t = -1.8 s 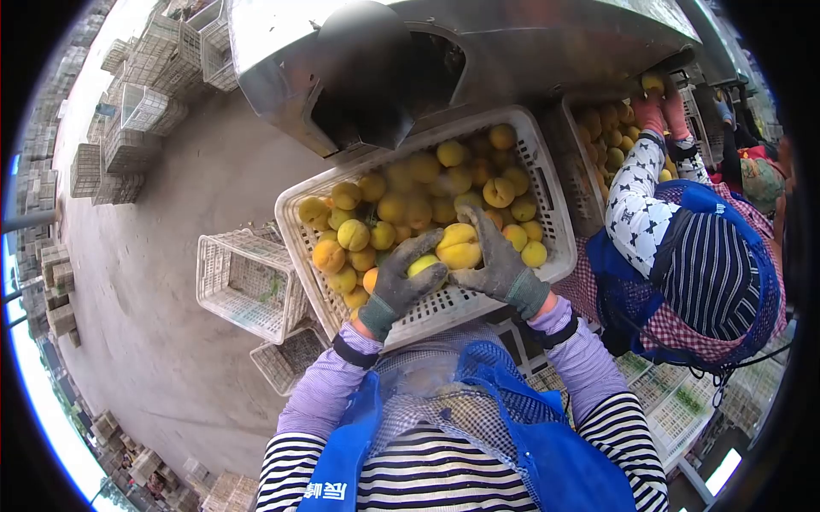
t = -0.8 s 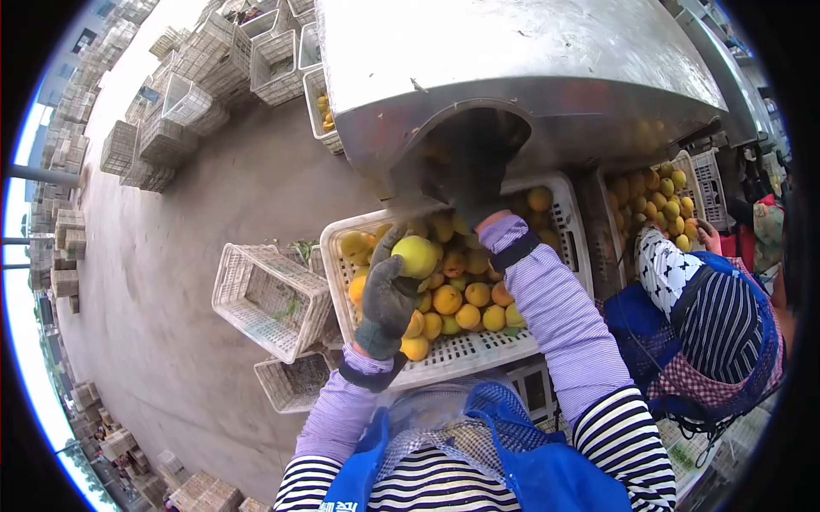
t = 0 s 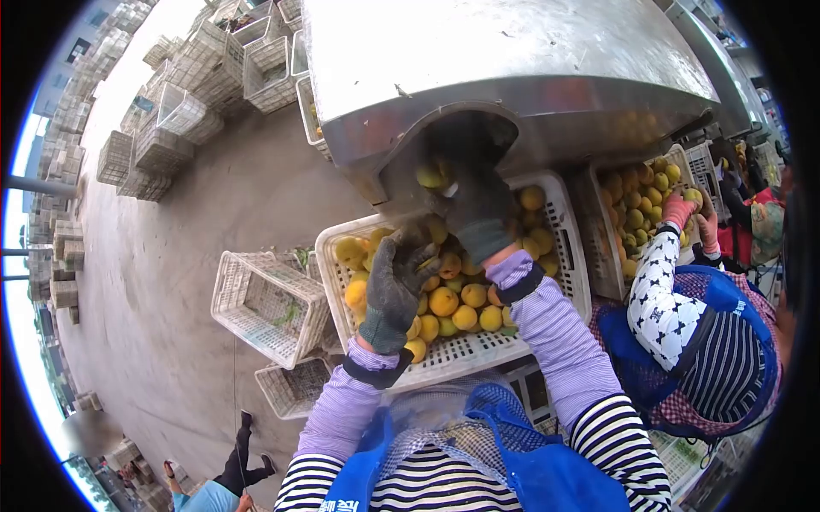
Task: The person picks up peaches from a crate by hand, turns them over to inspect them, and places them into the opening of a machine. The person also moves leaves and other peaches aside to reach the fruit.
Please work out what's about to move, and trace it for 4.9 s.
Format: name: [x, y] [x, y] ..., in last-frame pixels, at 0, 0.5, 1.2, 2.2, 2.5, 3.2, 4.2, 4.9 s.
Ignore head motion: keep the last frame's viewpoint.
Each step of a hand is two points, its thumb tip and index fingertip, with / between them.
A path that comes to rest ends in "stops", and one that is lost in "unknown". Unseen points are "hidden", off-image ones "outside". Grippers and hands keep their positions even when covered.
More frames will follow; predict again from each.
yellow peach: hidden hidden [504, 244] [425, 179] hidden hidden hidden hidden
orange-yellow peach: hidden hidden hidden [408, 288] [398, 257] [440, 247] hidden hidden
left hand: [386, 241]/[411, 230] [432, 270]/[427, 247] [457, 268]/[455, 248] [414, 279]/[399, 240] [409, 262]/[401, 228] [394, 223]/[432, 219] [404, 250]/[385, 234] [441, 291]/[433, 253]
right hand: [427, 191]/[451, 159] [493, 216]/[504, 197] [498, 258]/[510, 224] [419, 191]/[437, 163] [409, 170]/[435, 134] [429, 274]/[454, 208] [452, 233]/[459, 213] [444, 304]/[471, 230]

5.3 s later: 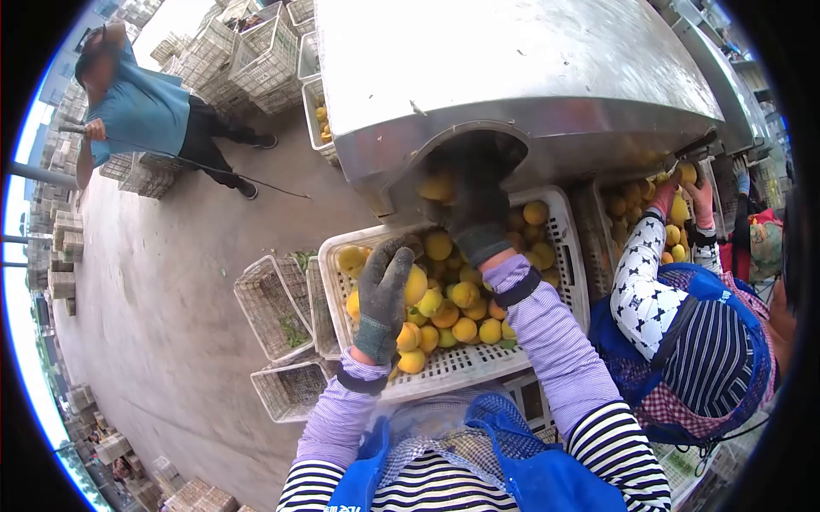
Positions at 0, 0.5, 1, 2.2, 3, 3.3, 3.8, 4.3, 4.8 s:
yellow peach: [411, 284] [409, 239] [438, 200] hidden hidden hidden hidden hidden hidden
yellow peach: hidden hidden hidden [424, 276] [447, 209] hidden hidden hidden hidden
pale yellow peach: hidden hidden hidden [393, 311] [404, 312] [400, 301] [430, 257] [438, 140] hidden
left hand: [409, 258]/[410, 237] [384, 239]/[409, 226] [383, 251]/[388, 239] [392, 285]/[396, 263] [406, 289]/[408, 266] [418, 298]/[402, 264] [391, 242]/[437, 236] [407, 279]/[389, 260] [402, 291]/[403, 277]
right hand: [425, 202]/[453, 166] [418, 239]/[446, 174] [424, 220]/[453, 185] [433, 257]/[422, 275] [429, 227]/[466, 194] [419, 173]/[444, 143] [416, 280]/[444, 223] [434, 201]/[453, 175] [433, 257]/[434, 234]

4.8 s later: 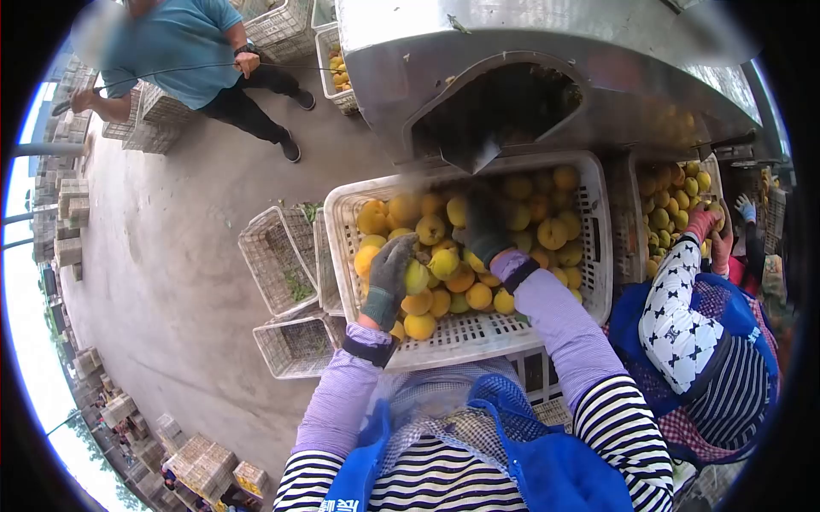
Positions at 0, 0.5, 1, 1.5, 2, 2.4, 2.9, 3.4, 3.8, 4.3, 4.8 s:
yellow peach: hidden [462, 267] [484, 256] [469, 132] hidden hidden hidden hidden hidden hidden hidden
yellow-green peach: [414, 276] [432, 316] [448, 316] [442, 262] [429, 226] [460, 228] [470, 139] hidden hidden hidden hidden
pale yellow peach: [445, 264] [445, 264] [445, 264] [445, 264] [445, 264] [445, 264] [445, 264] [444, 263] [464, 262] [482, 285] [495, 177]
yellow peach: hidden hidden hidden hidden hidden hidden hidden hidden hidden [441, 297] [429, 244]
orange-yellow peach: hidden hidden hidden hidden hidden hidden hidden hidden hidden [426, 336] [419, 294]
left hand: [415, 254]/[416, 238] [441, 282]/[452, 252] [448, 260]/[471, 231] [456, 252]/[433, 198] [419, 222]/[435, 200] [450, 239]/[449, 189] [403, 222]/[402, 194] [410, 278]/[400, 245] [415, 277]/[409, 259] [442, 305]/[451, 265] [425, 256]/[417, 218]
right hand: [451, 217]/[453, 192] [456, 310]/[478, 233] [468, 297]/[512, 218] [453, 146]/[494, 129] [440, 216]/[485, 137] [443, 262]/[484, 190] [459, 155]/[492, 126] [448, 268]/[447, 237] [455, 283]/[456, 241] [479, 316]/[489, 251] [465, 197]/[511, 160]

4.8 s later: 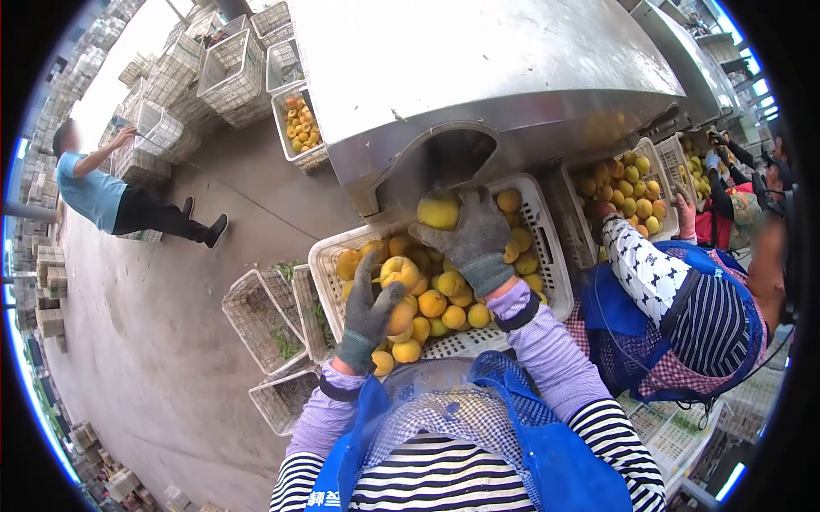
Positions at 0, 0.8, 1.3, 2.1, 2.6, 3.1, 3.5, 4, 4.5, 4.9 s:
yellow peach: [398, 274] [417, 271] hidden hidden hidden hidden hidden hidden hidden hidden
orange-yellow peach: [397, 315] [398, 317] [394, 275] hidden hidden hidden hidden hidden hidden hidden
pale yellow peach: hidden hidden hidden hidden hidden [429, 276] [408, 206] hidden hidden hidden
yellow peach: hidden hidden hidden hidden hidden [422, 323] [400, 295] [370, 318] [391, 289] [400, 238]
left hand: [397, 283]/[385, 255] [399, 276]/[409, 248] [392, 267]/[379, 231] [360, 281]/[353, 268] [412, 275]/[409, 263] [426, 299]/[433, 268] [402, 282]/[404, 248] [386, 315]/[374, 274] [359, 278]/[396, 265] [357, 270]/[383, 257]
right hand: [419, 231]/[451, 196] [416, 305]/[417, 243] [398, 179]/[423, 153] [392, 193]/[413, 159] [469, 258]/[477, 235] [428, 306]/[447, 254] [398, 222]/[429, 190] [373, 196]/[400, 170] [388, 318]/[413, 261] [394, 257]/[414, 217]

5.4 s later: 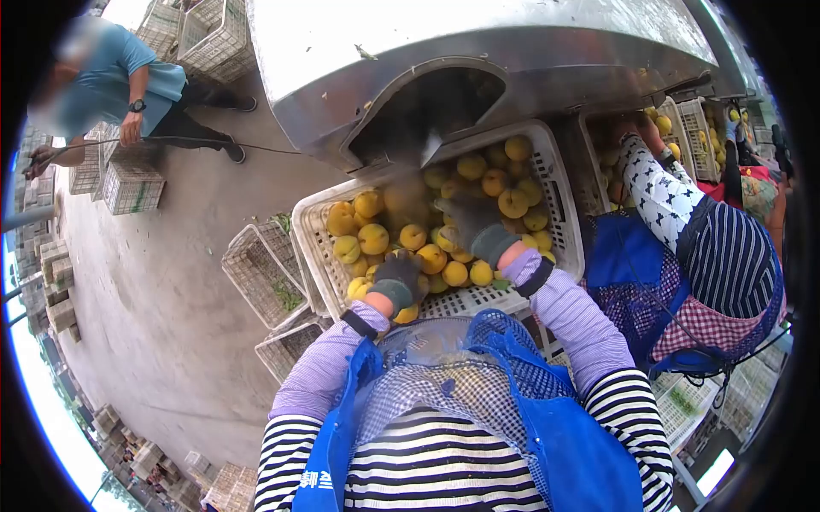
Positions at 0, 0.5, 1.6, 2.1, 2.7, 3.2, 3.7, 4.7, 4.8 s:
red-blushed yellow peach: hidden [451, 239] [457, 202] [418, 135] hidden hidden hidden hidden hidden
creased yellow peach: hidden hidden [404, 214] [387, 197] [392, 187] [416, 172] [413, 129] hidden hidden
yellow peach: hidden hidden [421, 271] [397, 250] [395, 242] [400, 224] [390, 234] [416, 164] [419, 137]
left hand: [421, 282]/[417, 253] [412, 270]/[414, 248] [412, 244]/[421, 206] [387, 214]/[374, 180] [389, 209]/[370, 169] [384, 182]/[384, 161] [384, 211]/[375, 179] [397, 172]/[393, 151] [384, 171]/[390, 151]
right hand: [444, 228]/[438, 200] [448, 252]/[445, 218] [444, 238]/[463, 177] [406, 152]/[441, 127] [407, 212]/[421, 126] [406, 208]/[424, 135] [408, 145]/[431, 110] [403, 199]/[439, 135] [406, 165]/[444, 119]

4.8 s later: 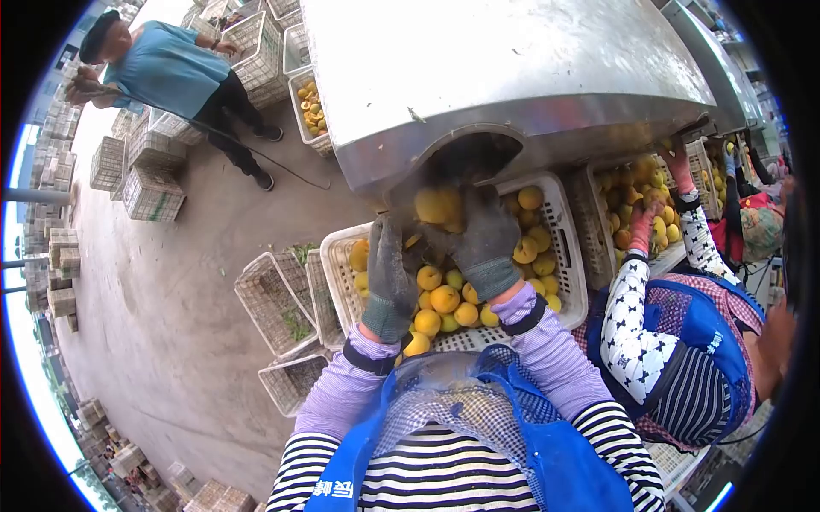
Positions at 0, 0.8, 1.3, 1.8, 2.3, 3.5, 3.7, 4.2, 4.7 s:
yellow peach: hidden hidden [456, 297] [448, 252] [433, 201] hidden hidden hidden hidden
large orange-yellow peach: hidden hidden [428, 279] [395, 246] [366, 266] [409, 309] [404, 290] [407, 276] [433, 262]
yellow peach: hidden hidden hidden hidden [396, 261] [431, 267] [435, 238] hidden hidden
left hand: [406, 236]/[413, 217] [442, 325]/[439, 287] [433, 286]/[428, 274] [386, 260]/[418, 232] [361, 282]/[385, 244] [413, 289]/[413, 269] [415, 274]/[409, 246] [417, 275]/[403, 237] [377, 244]/[409, 228]
right hand: [425, 230]/[462, 190] [466, 293]/[464, 286] [459, 311]/[458, 279] [428, 278]/[461, 223] [422, 216]/[443, 183] [430, 294]/[442, 242] [429, 264]/[449, 211] [417, 191]/[441, 157] [423, 290]/[448, 228]

